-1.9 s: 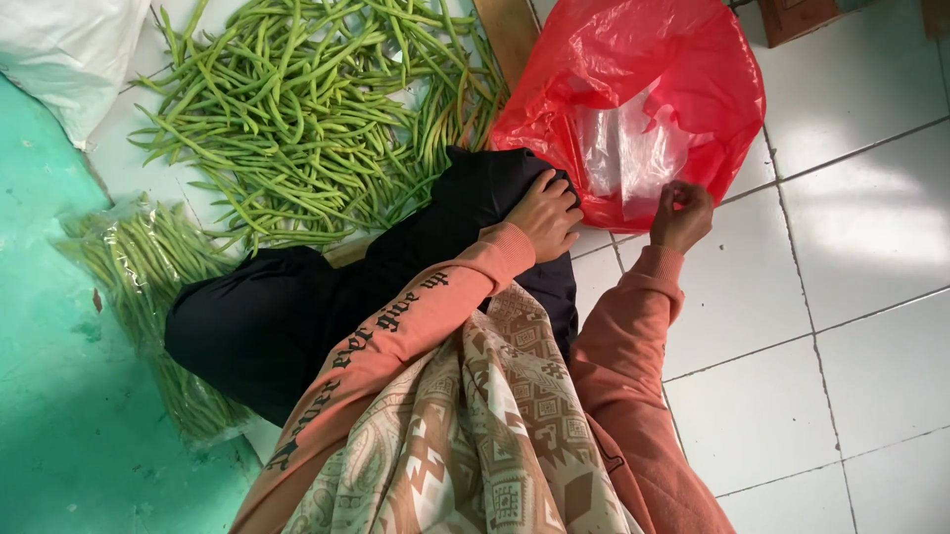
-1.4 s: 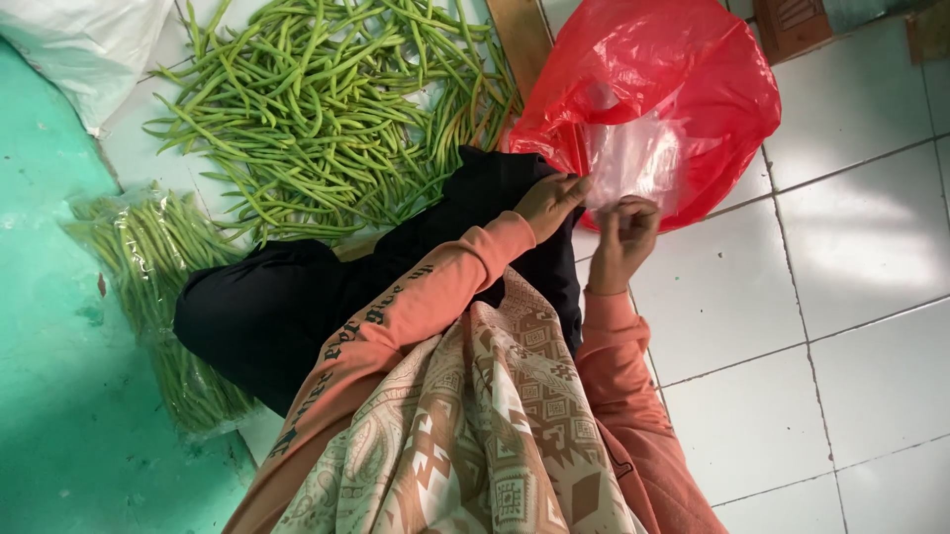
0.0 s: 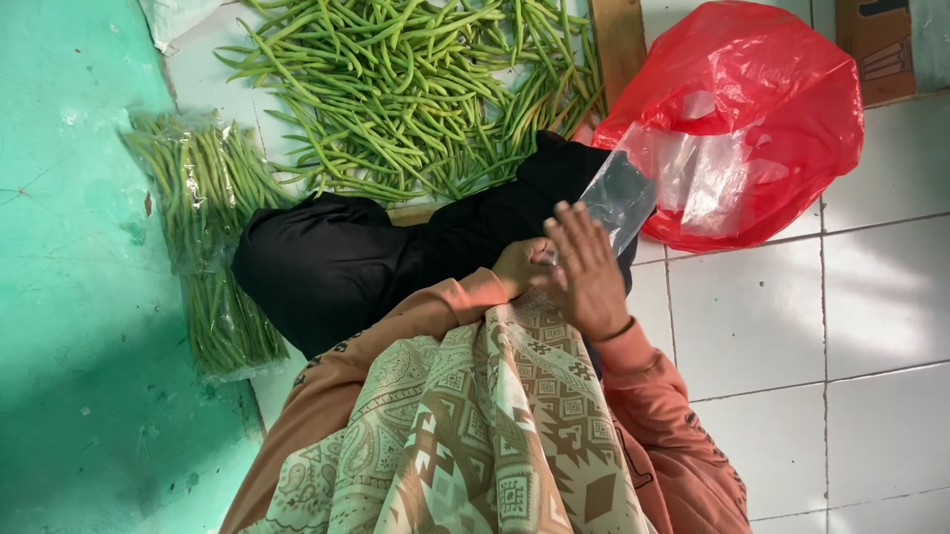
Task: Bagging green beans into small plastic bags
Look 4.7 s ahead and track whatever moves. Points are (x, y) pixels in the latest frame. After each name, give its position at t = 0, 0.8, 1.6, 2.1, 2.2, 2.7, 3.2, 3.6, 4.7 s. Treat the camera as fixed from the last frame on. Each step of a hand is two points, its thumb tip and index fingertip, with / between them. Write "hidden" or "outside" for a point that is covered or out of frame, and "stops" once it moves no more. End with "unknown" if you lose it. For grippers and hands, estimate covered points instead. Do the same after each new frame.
small clear plastic bag: (612, 200) (595, 233) (407, 174) (368, 137) (374, 135) (379, 139) (365, 131) (369, 135) (398, 160)
pale green bean: hidden hidden hidden hidden hidden hidden (467, 46) (429, 114) (417, 157)
left hand: (571, 271)/(571, 255) (554, 275)/(565, 253) (400, 166)/(407, 165) (331, 119)/(345, 115) (343, 121)/(352, 114) (338, 120)/(359, 114) (344, 132)/(346, 122) (343, 151)/(345, 144) (368, 165)/(374, 158)
right hand: (527, 278)/(549, 217) (623, 155)/(627, 160) (397, 161)/(400, 155) (558, 57)/(566, 40) (567, 69)/(571, 50) (560, 85)/(559, 79) (502, 63)/(501, 56) (485, 106)/(482, 96) (441, 144)/(444, 138)

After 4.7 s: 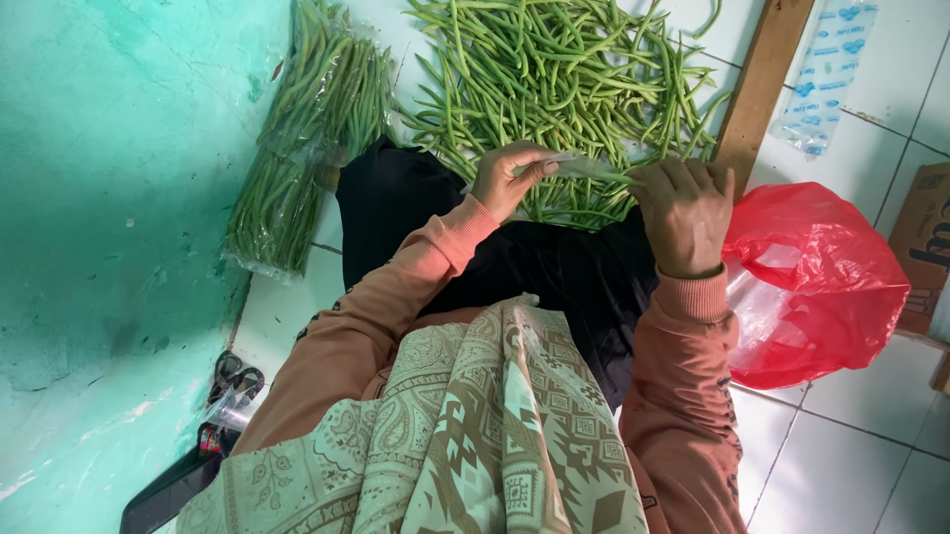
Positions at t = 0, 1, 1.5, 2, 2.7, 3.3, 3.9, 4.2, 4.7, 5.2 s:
small clear plastic bag: (573, 168) (524, 111) (523, 118) (528, 124) (543, 139) (540, 140) (542, 136) (539, 136) (535, 124) (535, 122)
long curved green bean: hidden hidden (664, 149) (686, 141) (636, 146) (613, 146) (560, 142) hidden hidden hidden
left hand: (555, 159)/(562, 156) (508, 109)/(514, 106) (508, 113)/(516, 111) (512, 122)/(520, 115) (520, 138)/(527, 135) (522, 139)/(527, 134) (522, 139)/(527, 135) (518, 133)/(524, 129) (517, 124)/(520, 115) (514, 124)/(519, 115)
right hand: (629, 177)/(637, 174) (588, 149)/(601, 129) (621, 181)/(622, 173) (676, 199)/(678, 190) (607, 141)/(616, 139) (571, 141)/(587, 126) (586, 143)/(581, 136) (632, 120)/(619, 110) (597, 161)/(602, 155) (707, 178)/(708, 166)

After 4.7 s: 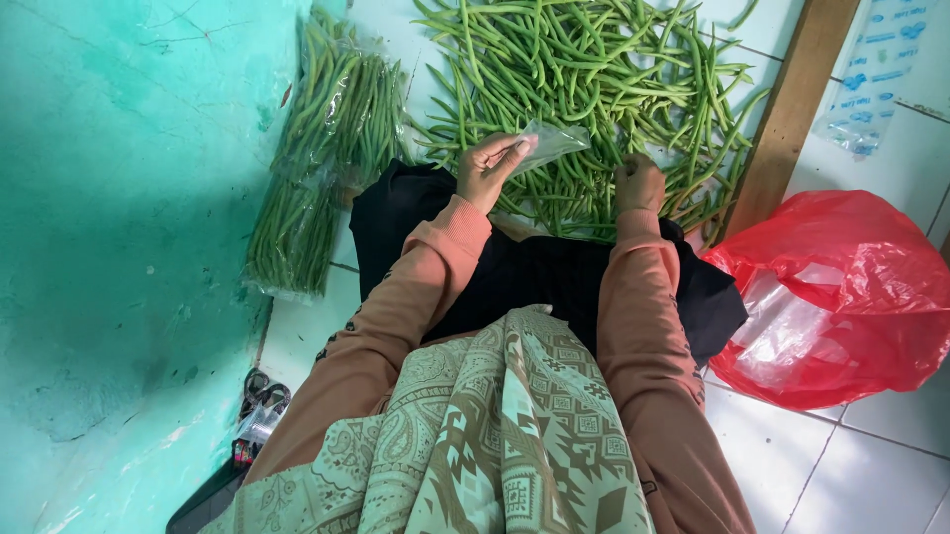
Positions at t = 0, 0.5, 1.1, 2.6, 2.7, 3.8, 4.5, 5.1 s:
green bean: hidden (691, 153) (649, 174) hidden hidden hidden hidden hidden
green bean: hidden hidden hidden hidden hidden (624, 194) (661, 163) (623, 154)
right hand: (619, 165)/(625, 158) (740, 195)/(742, 183) (717, 196)/(717, 190) (589, 185)/(591, 172) (599, 194)/(599, 183) (653, 208)/(655, 196) (696, 191)/(703, 184) (675, 172)/(682, 172)

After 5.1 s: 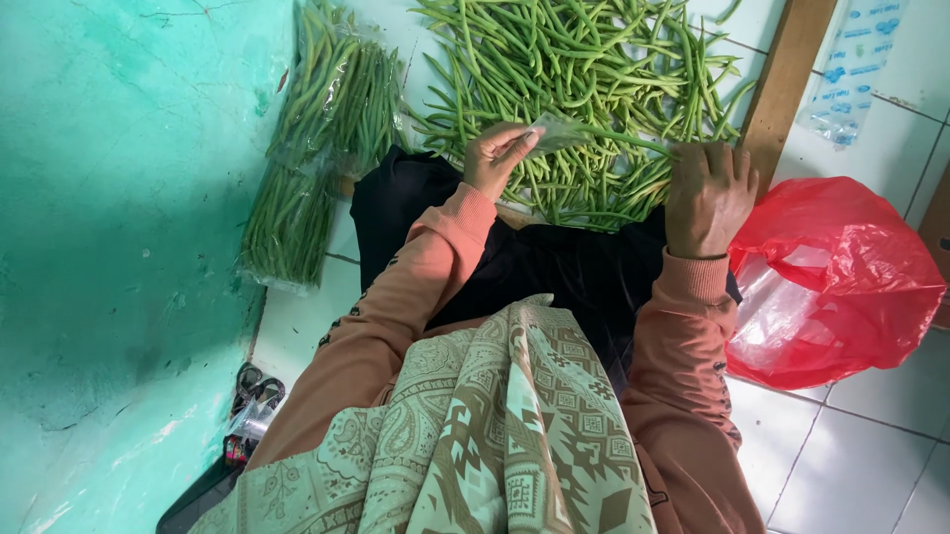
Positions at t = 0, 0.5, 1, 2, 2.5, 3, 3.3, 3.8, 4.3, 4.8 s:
long green bean: hidden hidden hidden hidden (699, 102) (681, 136) (654, 133) (620, 128) hidden hidden
left hand: (536, 136)/(540, 128) (540, 140)/(544, 135) (526, 126)/(532, 119) (528, 131)/(532, 121) (531, 132)/(534, 122) (532, 141)/(534, 130) (535, 144)/(538, 133) (537, 142)/(540, 137) (527, 133)/(532, 123) (518, 128)/(520, 116)
right hand: (677, 156)/(683, 156) (568, 148)/(559, 146) (581, 147)/(584, 136) (638, 187)/(644, 174) (687, 143)/(699, 135) (732, 124)/(742, 121) (701, 119)/(713, 109) (654, 116)/(665, 101) (592, 120)/(599, 106) (577, 166)/(577, 159)

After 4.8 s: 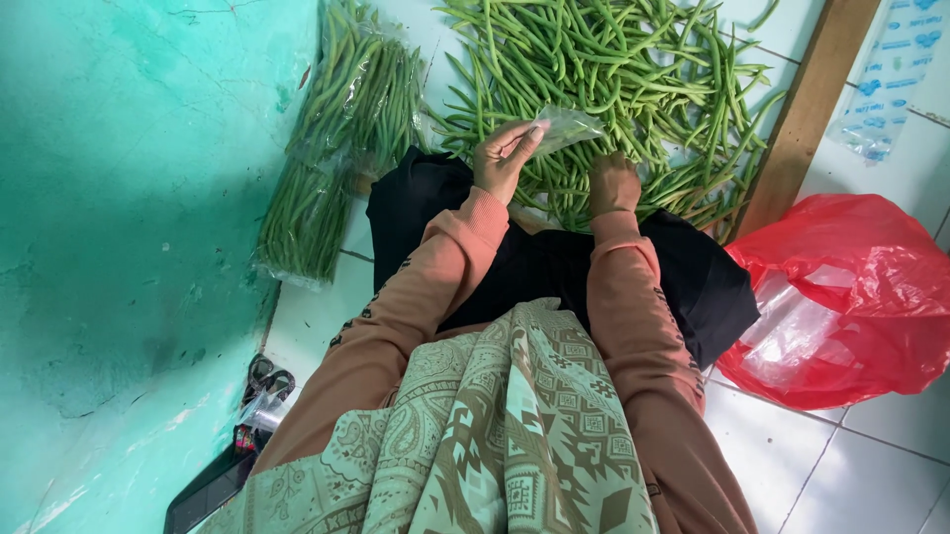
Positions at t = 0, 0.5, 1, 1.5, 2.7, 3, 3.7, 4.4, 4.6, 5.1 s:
small clear plastic bag: (566, 131) (571, 133) (569, 135) (569, 134) (580, 150) (582, 156) (571, 137) stops
green bean: hidden hidden (629, 203) (624, 200) (636, 163) (589, 159) hidden hidden hidden hidden
left hand: (541, 134)/(544, 121) (545, 137)/(549, 126) (547, 138)/(550, 125) (547, 137)/(550, 124) (556, 147)/(560, 140) (560, 148)/(565, 143) (545, 138)/(549, 127) stops
right hand: (597, 172)/(598, 164) (762, 187)/(767, 190) (683, 181)/(690, 174) (652, 225)/(652, 226) (683, 166)/(692, 179) (618, 162)/(615, 162) (613, 171)/(617, 160) (788, 184)/(794, 179) (701, 184)/(715, 168) (659, 202)/(666, 179)

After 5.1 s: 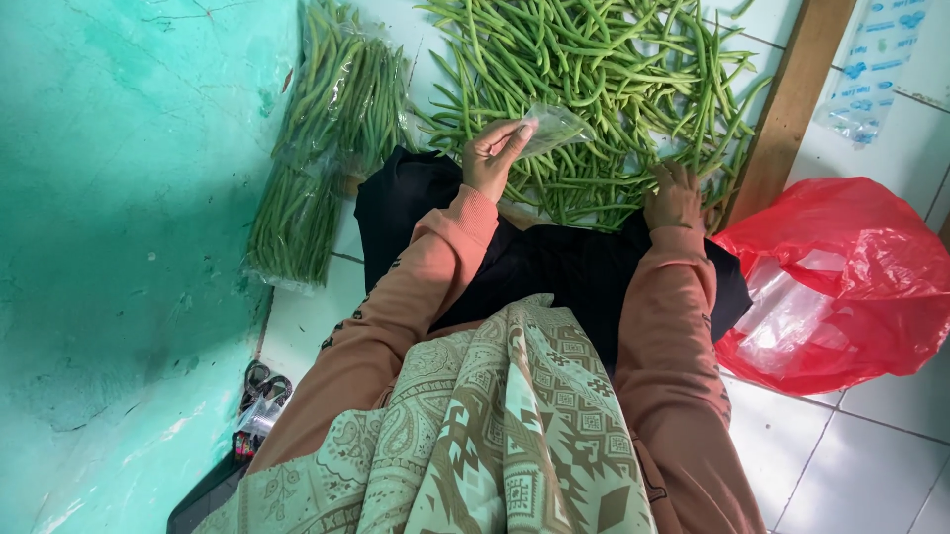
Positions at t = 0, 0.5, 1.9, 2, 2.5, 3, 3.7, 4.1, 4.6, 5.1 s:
small clear plastic bag: (555, 131) (548, 130) (565, 164) (562, 160) (549, 159) (590, 175) (643, 258) (615, 274) (603, 263) (593, 230)
green bean: (612, 181) (614, 178) (571, 167) hidden hidden hidden hidden hidden hidden hidden
left hand: (530, 132)/(532, 120) (527, 130)/(529, 118) (552, 155)/(557, 147) (551, 154)/(555, 149) (541, 148)/(547, 143) (578, 188)/(581, 177) (586, 304)/(586, 284) (578, 313)/(574, 292) (579, 286)/(579, 267) (576, 233)/(575, 224)
right hand: (646, 190)/(652, 167) (647, 189)/(644, 178) (584, 168)/(581, 155) (583, 160)/(570, 152) (545, 163)/(554, 158) (535, 234)/(585, 180) (642, 296)/(637, 260) (604, 303)/(617, 277) (599, 273)/(601, 276) (590, 244)/(595, 246)

